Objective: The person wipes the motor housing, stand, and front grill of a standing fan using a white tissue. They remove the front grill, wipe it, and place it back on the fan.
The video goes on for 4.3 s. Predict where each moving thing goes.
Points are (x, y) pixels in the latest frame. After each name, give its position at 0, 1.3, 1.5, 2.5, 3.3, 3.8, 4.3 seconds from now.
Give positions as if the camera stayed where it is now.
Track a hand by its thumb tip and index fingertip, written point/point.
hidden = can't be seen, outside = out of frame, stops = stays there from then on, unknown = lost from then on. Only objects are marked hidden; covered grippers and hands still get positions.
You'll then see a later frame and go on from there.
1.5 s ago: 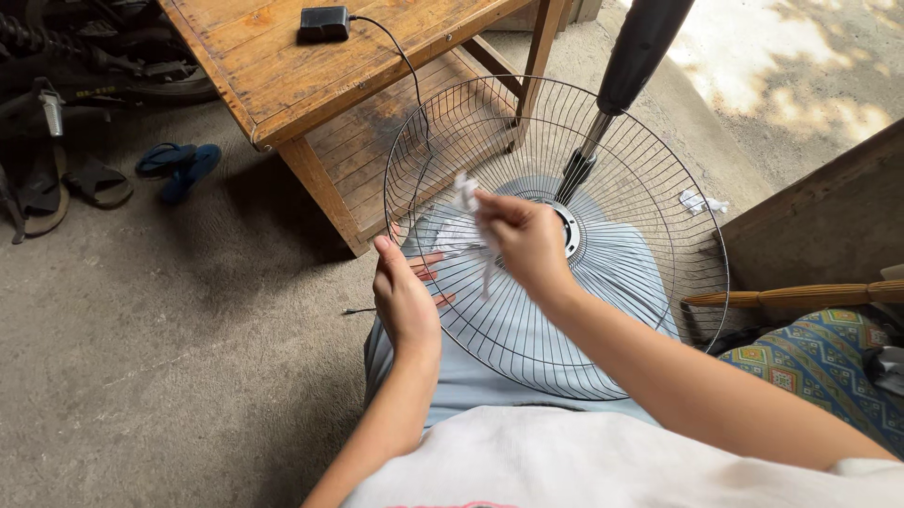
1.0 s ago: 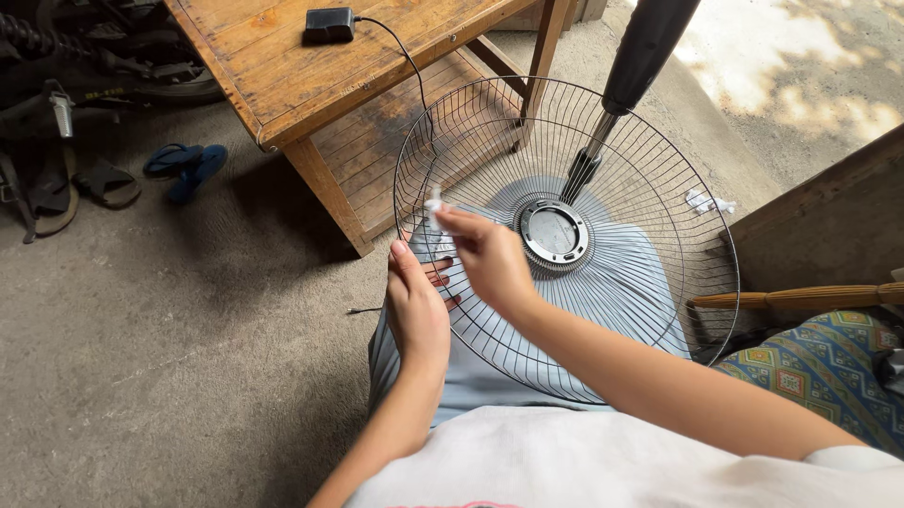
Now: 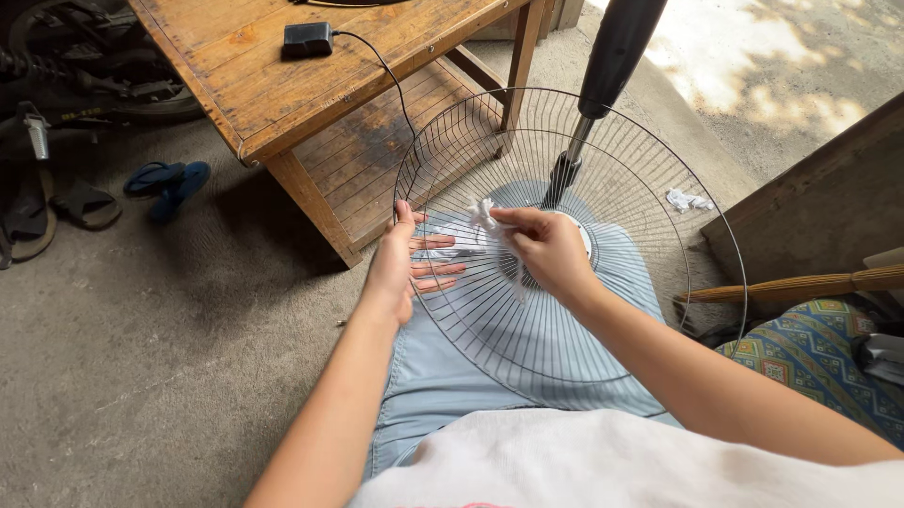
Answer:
round wire fan grill: (564, 244) (557, 240) (558, 242) (568, 248) (599, 249) stops
crumpled white tissue: (484, 216) (437, 272) (477, 223) (489, 268) (525, 250) (533, 240) (549, 228)
crumpled white tissue: (449, 240) (449, 240) (449, 240) (449, 240) (410, 215) (507, 238) hidden
left hand: (398, 204)/(426, 218) (413, 242)/(426, 250) (431, 244)/(434, 245) (393, 231)/(428, 258) (410, 220)/(399, 218) (503, 235)/(501, 226) (544, 265)/(539, 214)
right hand: (504, 239)/(488, 218) (467, 296)/(437, 271) (498, 245)/(479, 227) (506, 276)/(493, 272) (533, 265)/(532, 249) (541, 241)/(535, 235) (569, 230)/(539, 233)

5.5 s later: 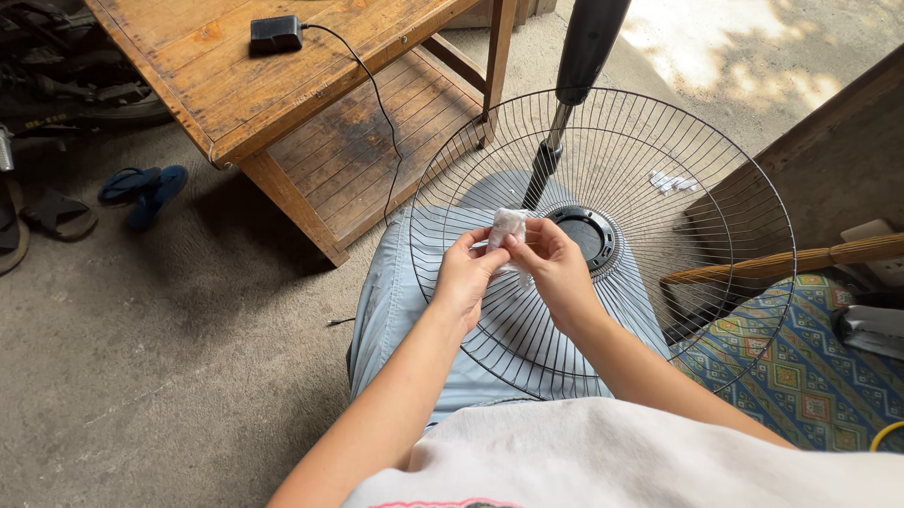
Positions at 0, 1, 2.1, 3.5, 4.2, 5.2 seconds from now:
crumpled white tissue: (508, 230) (461, 272) (498, 246) (493, 242) (504, 249) (527, 214)
left hand: (510, 249)/(500, 231) (410, 228)/(412, 212) (411, 252)/(418, 258) (425, 263)/(440, 269) (429, 268)/(444, 275) (412, 222)/(423, 217)
right hand: (516, 236)/(512, 231) (478, 292)/(463, 277) (511, 257)/(497, 249) (496, 260)/(503, 247) (519, 262)/(518, 247) (534, 233)/(532, 216)

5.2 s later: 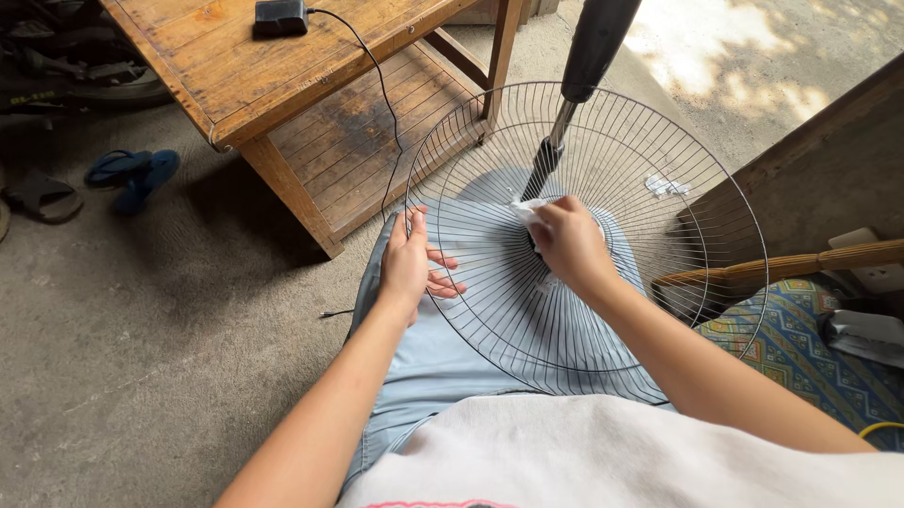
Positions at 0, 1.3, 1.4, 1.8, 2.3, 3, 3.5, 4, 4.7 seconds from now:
crumpled white tissue: (527, 210) (526, 206) (499, 211) (500, 227) (488, 240) (449, 300) (497, 236) (518, 249) (520, 220)
left hand: (413, 212)/(423, 209) (408, 226)/(421, 221) (414, 225)/(424, 218) (416, 245)/(423, 236) (421, 255)/(426, 246) (392, 197)/(418, 233) (418, 235)/(446, 251) (425, 256)/(450, 267) (430, 256)/(454, 263)
right hand: (533, 229)/(532, 212) (540, 215)/(529, 207) (511, 226)/(505, 217) (501, 242)/(504, 235) (500, 260)/(497, 247) (470, 323)/(455, 308) (503, 256)/(506, 246) (524, 270)/(526, 253) (525, 242)/(531, 226)

